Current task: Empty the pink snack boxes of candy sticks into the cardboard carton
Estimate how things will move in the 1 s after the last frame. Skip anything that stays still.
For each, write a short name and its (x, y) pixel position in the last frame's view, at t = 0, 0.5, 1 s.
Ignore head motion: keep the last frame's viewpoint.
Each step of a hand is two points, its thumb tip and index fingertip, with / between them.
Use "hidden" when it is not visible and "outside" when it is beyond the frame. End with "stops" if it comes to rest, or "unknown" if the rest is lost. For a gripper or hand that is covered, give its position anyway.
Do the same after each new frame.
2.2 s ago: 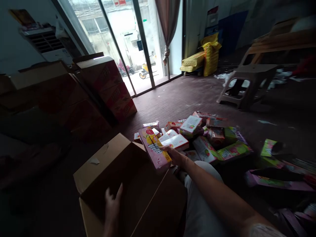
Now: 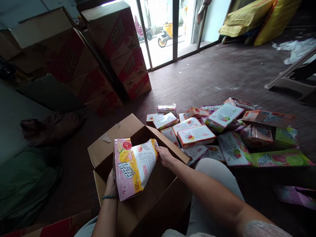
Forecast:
pink and yellow snack box: (133, 167) (127, 158) (135, 156)
left hand: (121, 161)/(126, 158) (113, 158)/(123, 153) (96, 172)/(109, 160)
right hand: (152, 144)/(155, 150) (146, 150)/(145, 149) (150, 164)/(152, 139)

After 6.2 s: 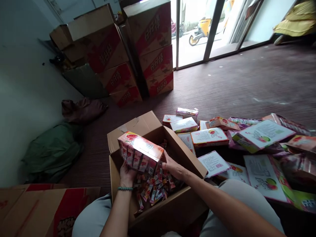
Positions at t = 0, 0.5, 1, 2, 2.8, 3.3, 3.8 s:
orange-pink snack box: (141, 151) (156, 150) (154, 150) hidden hidden hidden hidden
purple passion fruit snack box: (213, 163) (213, 163) (213, 163) (213, 163) (234, 167) (220, 147) (157, 166)
left hand: (130, 157)/(131, 149) (126, 151)/(139, 147) (126, 150)/(140, 146) (207, 188)/(206, 183) (207, 186)/(206, 177) (189, 153)/(183, 143) (154, 167)/(155, 164)
right hand: (161, 164)/(154, 149) (168, 147)/(167, 134) (170, 145)/(168, 135) outside (236, 177)/(222, 158) (214, 143)/(201, 141) (167, 146)/(157, 146)

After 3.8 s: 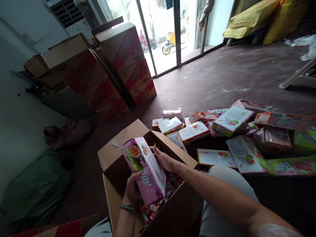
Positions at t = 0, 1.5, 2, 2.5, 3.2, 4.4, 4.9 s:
purple passion fruit snack box: (144, 169) (144, 168) (132, 164) (137, 168) (132, 164) hidden hidden
left hand: (144, 172)/(145, 169) (129, 163)/(132, 159) unknown

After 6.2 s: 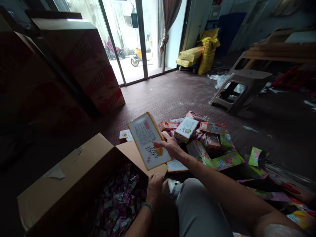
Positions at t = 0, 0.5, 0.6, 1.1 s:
pink and yellow snack box: (150, 140) (106, 205) (105, 211) (107, 209)
left hand: (166, 180)/(167, 178) (89, 218)/(102, 199) (89, 220)/(101, 201) (94, 214)/(103, 200)
right hand: (153, 142)/(154, 138) (119, 186)/(110, 201) (118, 187)/(108, 201) (112, 185)/(106, 194)

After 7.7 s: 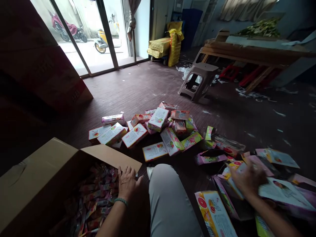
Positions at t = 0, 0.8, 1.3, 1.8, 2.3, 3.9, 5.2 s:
orange-pink snack box: (135, 136) (134, 134) (120, 137) (68, 217) outside (37, 236) (290, 166)
left hand: (144, 176)/(139, 174) (141, 176)/(140, 173) (139, 167)/(138, 164) (63, 216)/(76, 198) outside/(53, 229) outside (140, 191)/(139, 172)
right hand: (214, 159)/(225, 147) (137, 141)/(131, 133) (121, 134)/(117, 132) (77, 186)/(81, 174) (65, 184)/(63, 198) (77, 179)/(80, 182) (255, 162)/(284, 155)

